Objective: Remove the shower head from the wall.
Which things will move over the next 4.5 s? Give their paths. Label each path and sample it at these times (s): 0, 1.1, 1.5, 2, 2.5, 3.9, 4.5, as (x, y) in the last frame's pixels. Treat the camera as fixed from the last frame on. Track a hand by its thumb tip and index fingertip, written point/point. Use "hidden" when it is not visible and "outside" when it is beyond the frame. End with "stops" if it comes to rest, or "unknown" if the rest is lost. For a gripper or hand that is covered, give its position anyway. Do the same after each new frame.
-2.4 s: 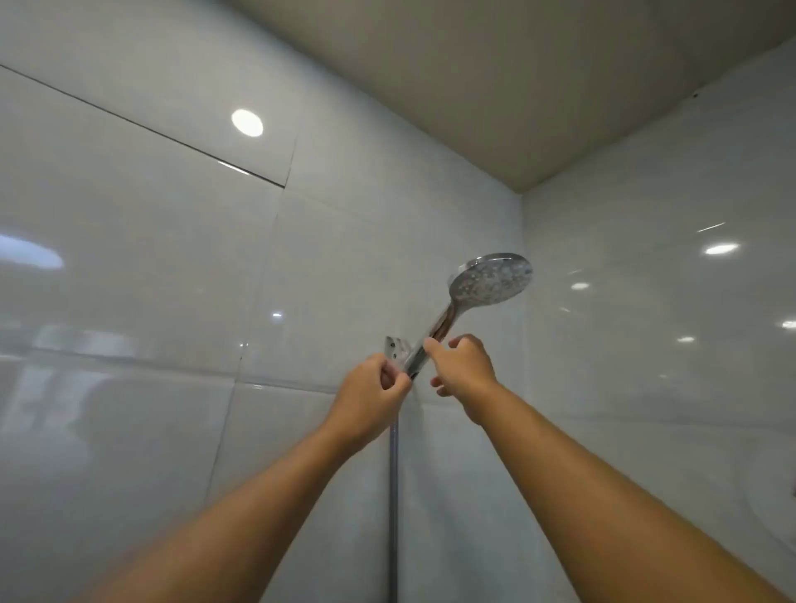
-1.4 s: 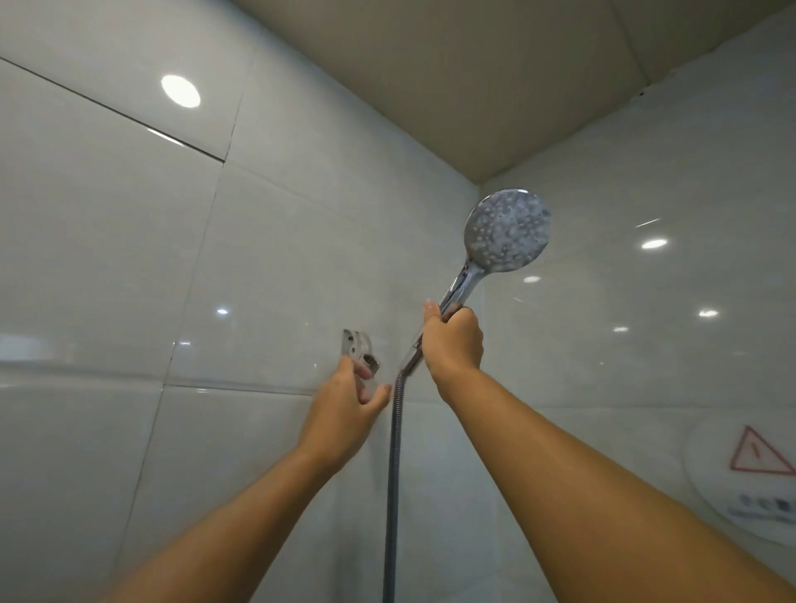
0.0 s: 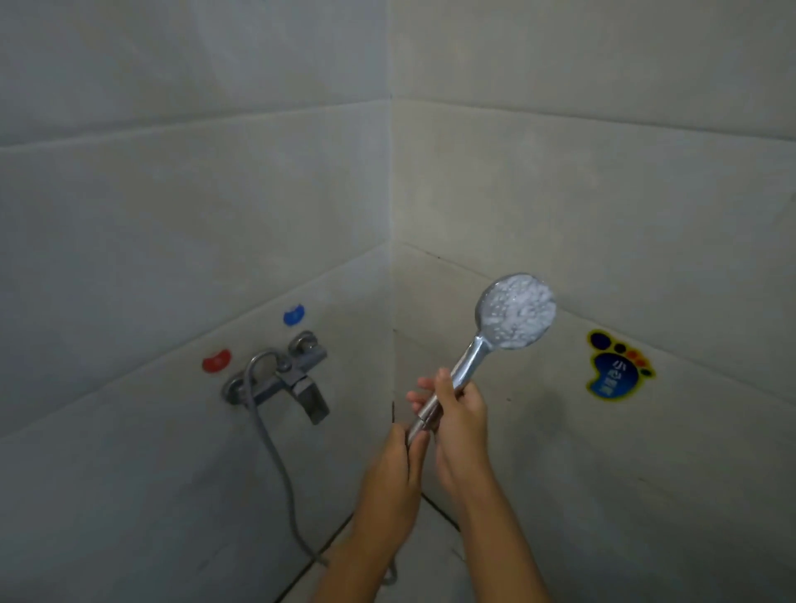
chrome shower head: (488, 338) (468, 359) (463, 357) (456, 358) (451, 359) (455, 374) (456, 375)
left hand: (422, 432)/(422, 450) (403, 449)/(418, 478) (403, 451)/(417, 483) (401, 445)/(413, 478) (397, 445)/(410, 480) (401, 462)/(403, 471) (394, 465)/(406, 481)
right hand: (441, 372)/(434, 381) (427, 397)/(419, 414) (425, 394)/(417, 410) (420, 394)/(412, 411) (416, 392)/(407, 409) (419, 403)/(409, 418) (419, 407)/(409, 418)

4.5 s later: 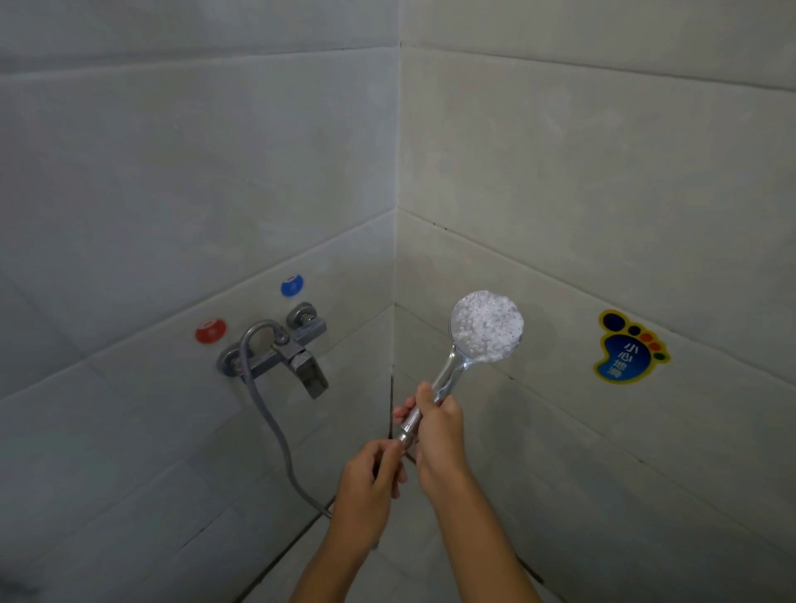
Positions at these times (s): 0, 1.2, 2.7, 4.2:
left hand: (395, 445)/(407, 461) (396, 446)/(402, 460) (401, 460)/(391, 443) (395, 452)/(393, 456)

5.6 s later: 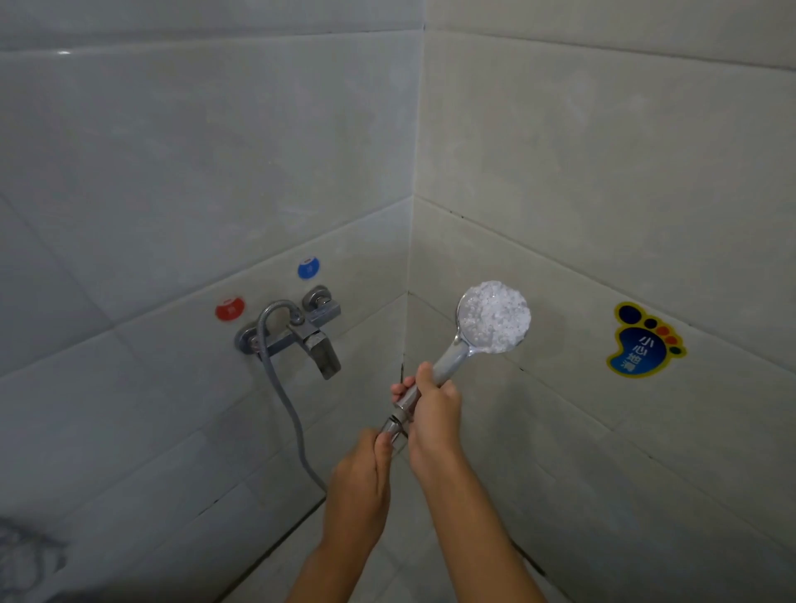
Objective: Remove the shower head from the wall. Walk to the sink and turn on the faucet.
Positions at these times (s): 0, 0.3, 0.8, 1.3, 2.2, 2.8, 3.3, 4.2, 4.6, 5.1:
chrome shower head: (465, 344) (474, 346) (461, 385) (463, 486) (463, 567) (477, 589) (468, 589) (450, 572) outside outside
flexible metal shower hose: (300, 435) (294, 436) (295, 424) (299, 431) (339, 518) (347, 543) (353, 529) (298, 431) stops
left hand: (390, 437)/(391, 452) (374, 443)/(383, 460) (352, 497)/(360, 510) (391, 555)/(391, 563) outside outside outside outside outside outside
right hand: (422, 365)/(412, 372) (431, 362)/(420, 370) (426, 405)/(419, 416) (441, 517)/(438, 531) outside outside outside outside outside outside

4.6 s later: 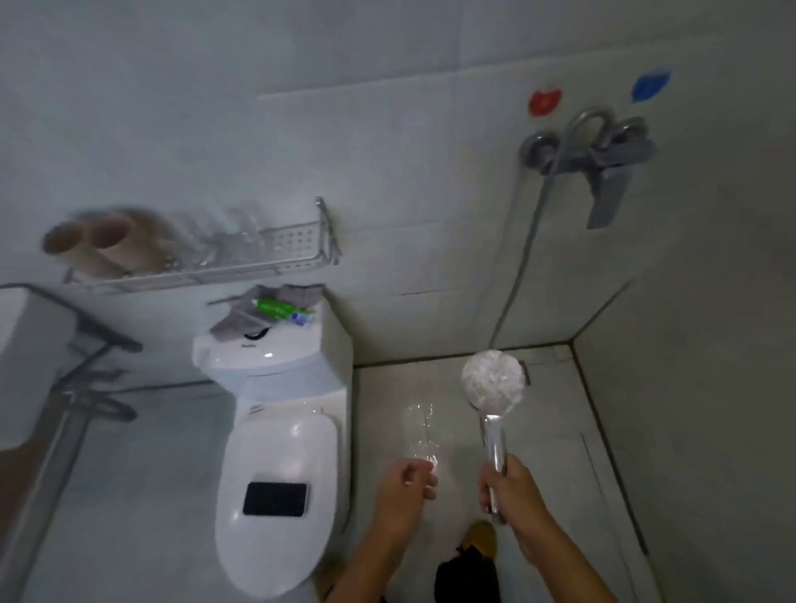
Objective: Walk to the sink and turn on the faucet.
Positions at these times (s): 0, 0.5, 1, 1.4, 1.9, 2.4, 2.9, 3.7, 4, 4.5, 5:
chrome shower head: (493, 416) (221, 440) (37, 506) outside outside outside outside outside stops
left hand: (427, 474)/(433, 477) (151, 523)/(163, 516) outside/(22, 597) outside outside outside outside outside stops
right hand: (484, 468)/(487, 479) (222, 483)/(219, 507) (49, 543)/(62, 563) outside/(7, 551) outside outside outside outside outside outside outside

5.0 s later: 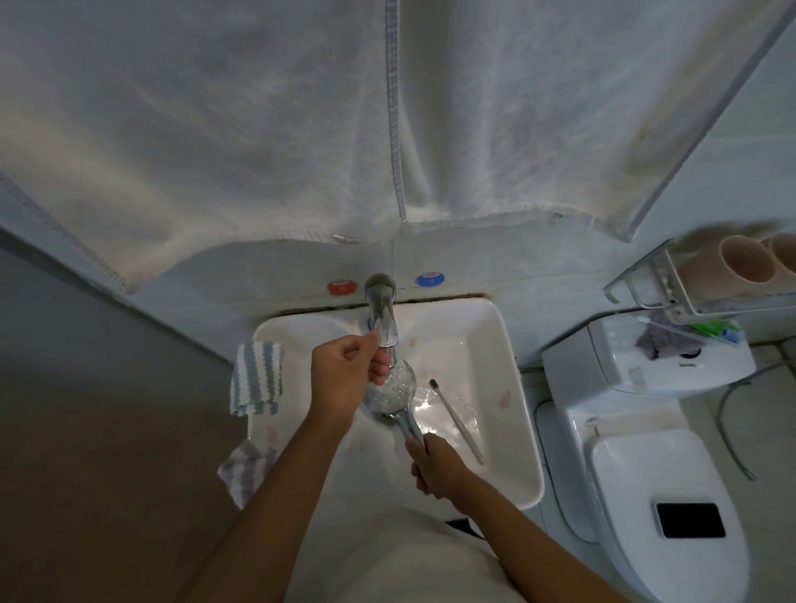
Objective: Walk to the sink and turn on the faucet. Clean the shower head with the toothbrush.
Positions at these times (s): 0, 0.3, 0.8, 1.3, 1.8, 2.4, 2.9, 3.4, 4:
white toothbrush with dark bristles: (458, 421) (458, 421) (458, 421) (458, 421) (458, 421) (458, 421) (458, 421) (455, 413) (449, 404)
left hand: (375, 334)/(383, 349) (372, 320)/(382, 333) (372, 331)/(382, 342) (372, 324)/(381, 337) (373, 326)/(381, 337) (355, 331)/(377, 350) (411, 429)/(421, 443) (404, 440)/(412, 448) (392, 431)/(403, 441)
right hand: (409, 440)/(414, 457) (409, 439)/(415, 455) (411, 439)/(416, 456) (411, 439)/(418, 456) (411, 440)/(418, 456) (410, 439)/(417, 457) (400, 440)/(398, 452) (470, 423)/(473, 412) (455, 420)/(447, 422)

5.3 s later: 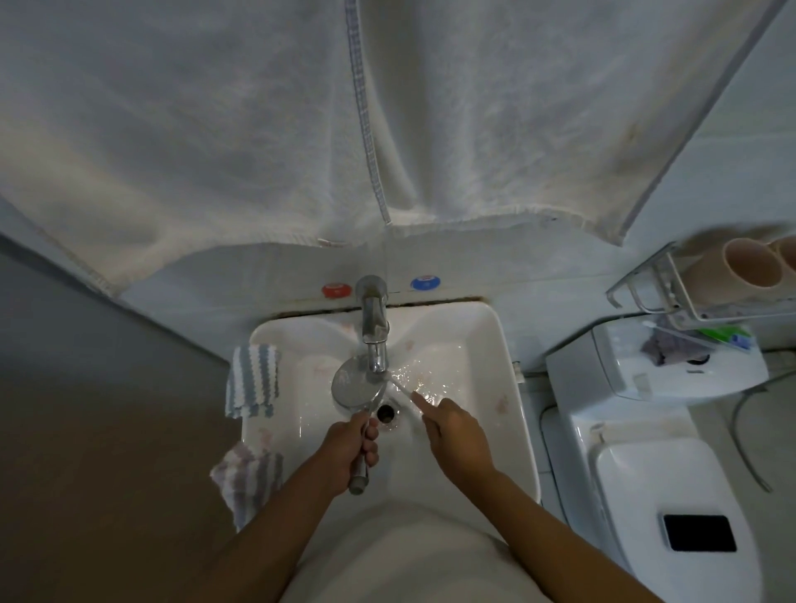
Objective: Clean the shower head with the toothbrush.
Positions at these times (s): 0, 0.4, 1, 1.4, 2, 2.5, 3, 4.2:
white toothbrush with dark bristles: (404, 390) (398, 406) (397, 405) (411, 392) (402, 402) (405, 403) stops
left hand: (370, 418)/(377, 424) (377, 419)/(383, 427) (375, 416)/(383, 432) (365, 420)/(374, 436) (358, 427)/(364, 447) (361, 430)/(365, 451) (355, 424)/(358, 451) (370, 425)/(373, 448)

